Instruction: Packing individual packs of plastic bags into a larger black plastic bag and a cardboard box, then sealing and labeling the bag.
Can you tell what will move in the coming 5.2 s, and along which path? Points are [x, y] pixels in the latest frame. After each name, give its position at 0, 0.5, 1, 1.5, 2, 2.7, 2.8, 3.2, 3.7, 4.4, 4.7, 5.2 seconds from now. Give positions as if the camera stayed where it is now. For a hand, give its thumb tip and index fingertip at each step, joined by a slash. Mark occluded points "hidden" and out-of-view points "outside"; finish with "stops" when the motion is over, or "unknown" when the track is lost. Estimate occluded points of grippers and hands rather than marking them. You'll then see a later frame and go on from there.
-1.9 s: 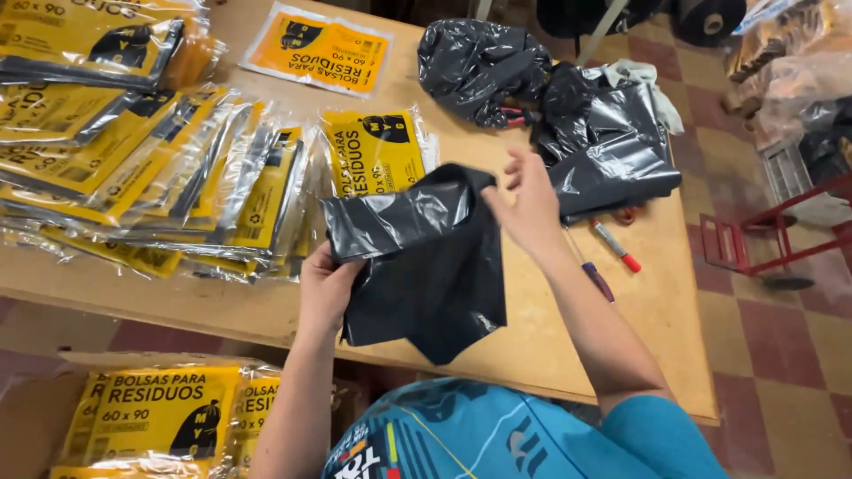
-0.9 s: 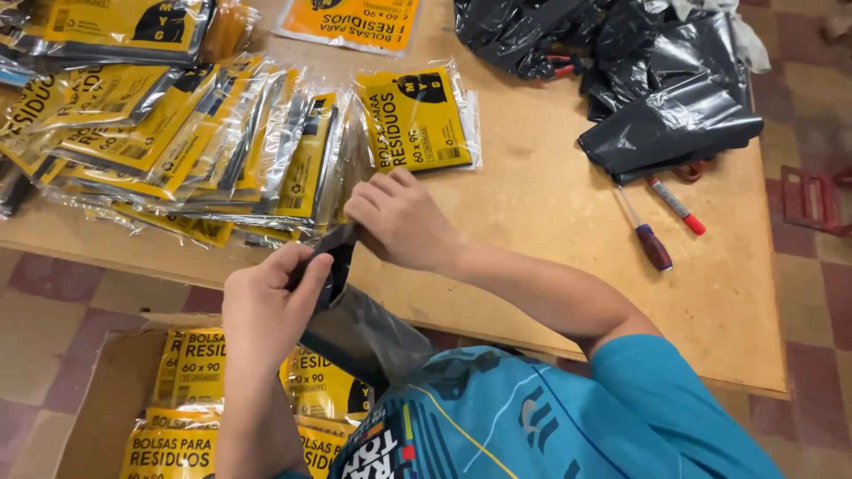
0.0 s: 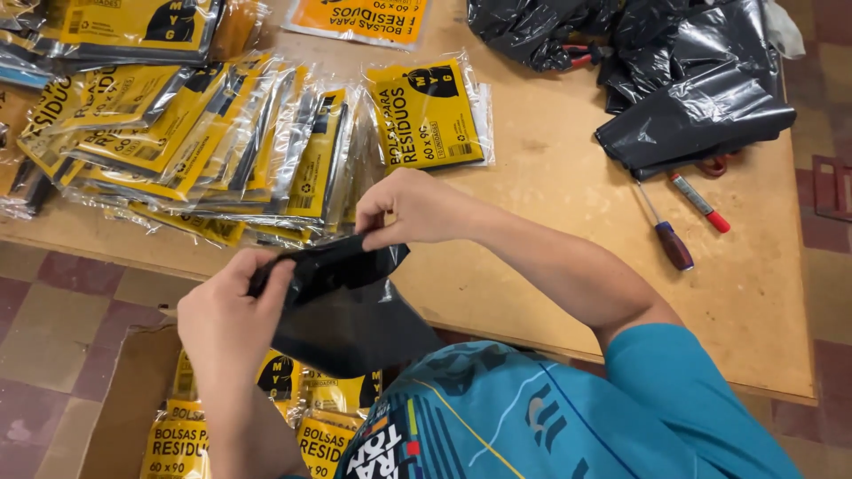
black plastic bag: [343, 306] [351, 306] [385, 302] [391, 303] [427, 298] [327, 278] [334, 289] [422, 240] [384, 218] [459, 207] [366, 258] [437, 215]
left hand: [292, 270]/[279, 266] [294, 259]/[297, 256] [344, 253]/[342, 251] [348, 283]/[352, 289] [380, 315]/[365, 278] [398, 340]/[354, 336] [424, 401]/[378, 366] [280, 309]/[248, 323] [346, 210]/[340, 198] [273, 290]/[271, 291] [116, 196]/[133, 197] [270, 192]/[263, 198]
right hand: [361, 246]/[359, 239] [382, 231]/[371, 224] [360, 277]/[358, 259] [358, 270]/[361, 252] [398, 207]/[399, 208] [333, 266]/[331, 281] [323, 264]/[325, 277] [314, 227]/[339, 234] [412, 193]/[448, 189] [617, 35]/[599, 11] [565, 205]/[543, 200] [620, 186]/[609, 169]

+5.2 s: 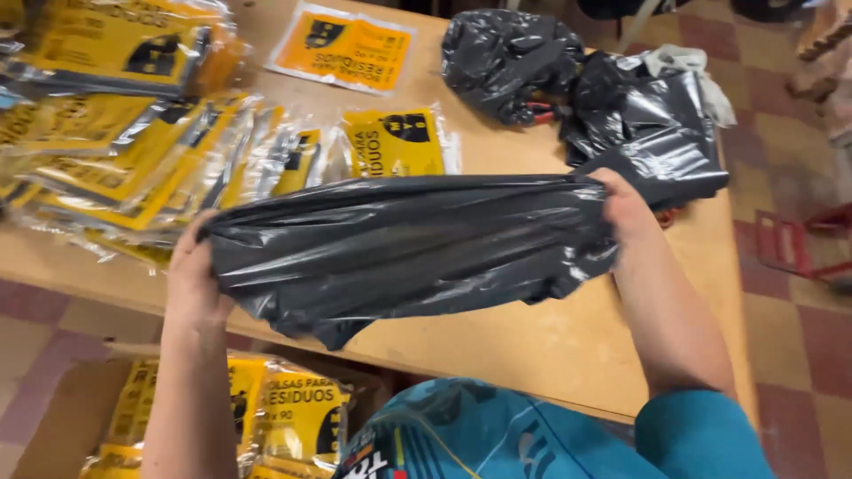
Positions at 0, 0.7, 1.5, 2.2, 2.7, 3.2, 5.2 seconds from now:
black plastic bag: [406, 253] [477, 285] [485, 253] [500, 221] stops
stack of yellow bag packs: hidden hidden hidden outside outside outside [351, 339]
left hand: [231, 230]/[223, 237] [454, 281]/[456, 282] [493, 283]/[481, 268] outside outside [275, 477]/outside [301, 362]/[294, 353]
right hand: [573, 237]/[564, 220] [530, 286]/[536, 272] [527, 283]/[535, 253] [362, 391]/[358, 382] [284, 450]/[286, 450] [271, 456]/[281, 454] [398, 345]/[391, 314]

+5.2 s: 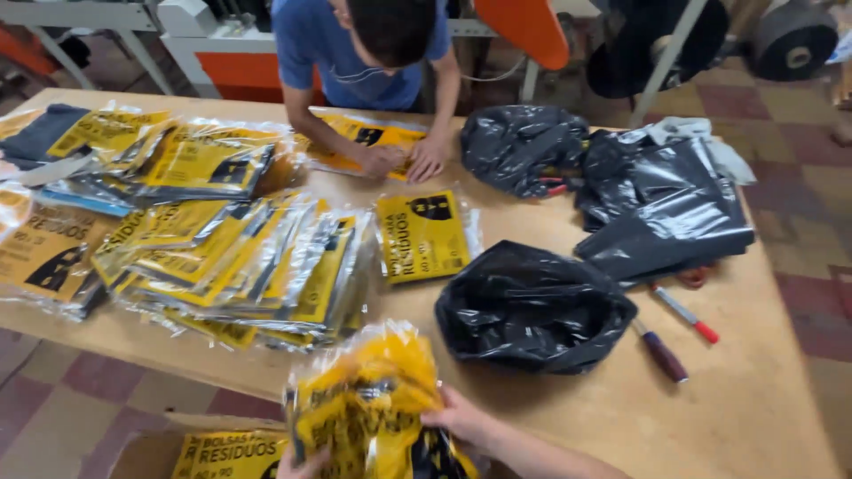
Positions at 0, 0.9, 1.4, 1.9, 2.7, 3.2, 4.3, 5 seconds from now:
black plastic bag: [532, 309] [566, 290] [562, 272] stops
stack of yellow bag packs: [373, 412] [440, 342] [429, 342] [428, 330] [528, 363] [640, 401] [417, 352] [589, 372]
left hand: [328, 438]/[323, 430] [378, 344]/[359, 342] [376, 352]/[358, 354] [384, 334]/[364, 329] [458, 383]/[437, 368] [559, 396]/[561, 396] [377, 353]/[353, 351] [540, 378]/[504, 364]
right hand: [420, 420]/[414, 389] [547, 313]/[540, 294] [487, 357]/[506, 332] [491, 328]/[502, 316] [586, 359]/[581, 352] [694, 387]/[700, 407] [447, 415]/[439, 385] [670, 364]/[669, 368]

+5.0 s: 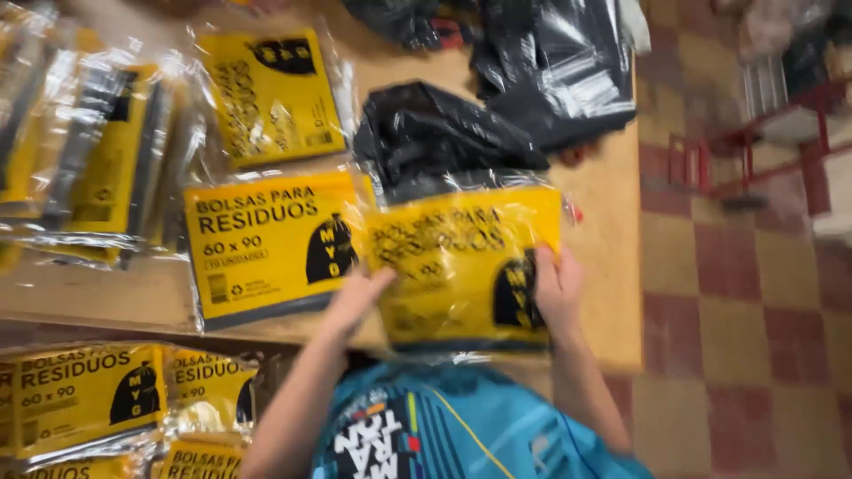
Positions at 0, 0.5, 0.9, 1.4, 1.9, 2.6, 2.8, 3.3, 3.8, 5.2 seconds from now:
stack of yellow bag packs: [459, 270] [477, 281] [303, 249] [297, 252] [431, 264] [486, 275] [497, 274] [486, 264] [481, 246] [481, 246]
stack of yellow bag packs: hidden hidden hidden hidden hidden hidden hidden hidden [27, 436] [44, 400]
left hand: [412, 274]/[377, 257] [321, 253]/[302, 248] [230, 265]/[221, 267] [241, 265]/[225, 254] [364, 301]/[352, 284] [259, 263]/[230, 263] [307, 247]/[292, 251] [416, 263]/[404, 254] [218, 439]/[223, 438] [29, 405]/[29, 395]
right hand: [538, 252]/[537, 255] [530, 251]/[556, 226] [345, 284]/[349, 243] [338, 291]/[343, 254] [502, 247]/[513, 252] [546, 253]/[571, 240] [525, 257]/[549, 231] [511, 244]/[550, 224] [389, 291]/[397, 257] unknown

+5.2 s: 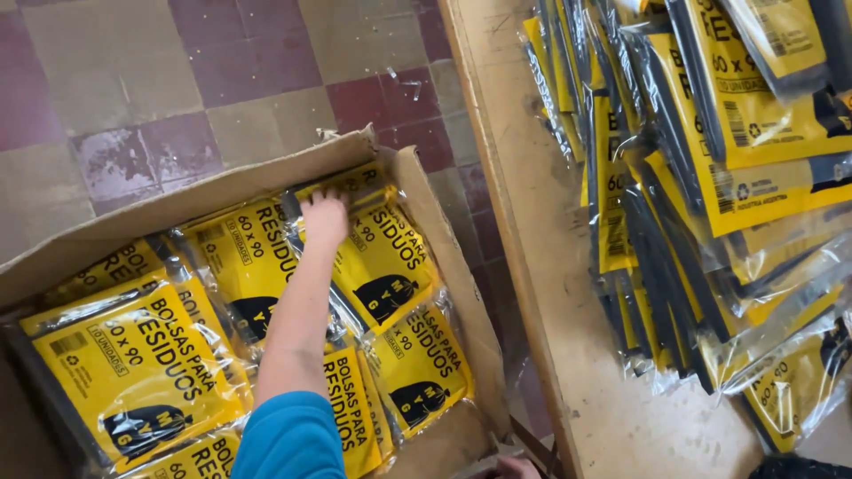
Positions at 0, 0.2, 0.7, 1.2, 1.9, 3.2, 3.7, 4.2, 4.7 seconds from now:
stack of yellow bag packs: [379, 259] [381, 262] [370, 270] outside [638, 470] outside stops
left hand: [338, 212]/[343, 202] [355, 216]/[347, 193] [372, 346]/[372, 340] outside [611, 426]/[588, 388] outside outside outside outside

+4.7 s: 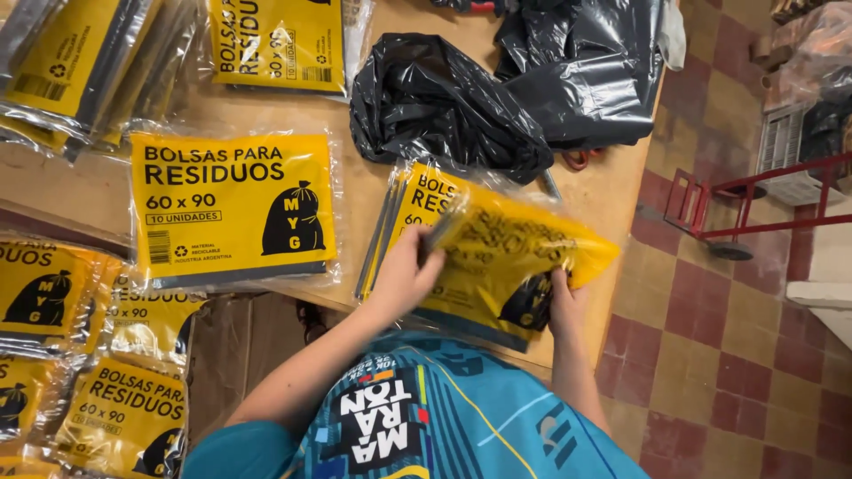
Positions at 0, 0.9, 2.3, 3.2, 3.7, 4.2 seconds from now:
stack of yellow bag packs: [495, 263] [476, 249] [470, 258] [450, 257] [444, 252] [444, 252]
left hand: [446, 255]/[438, 241] [424, 236]/[408, 220] [425, 242]/[392, 211] [202, 207]/[148, 199] [194, 216]/[175, 202] [194, 215]/[174, 195]
right hand: [552, 260]/[559, 256] [496, 242]/[539, 246] [487, 278]/[512, 267] [451, 246]/[489, 213] [283, 230]/[321, 184] [293, 232]/[320, 188]

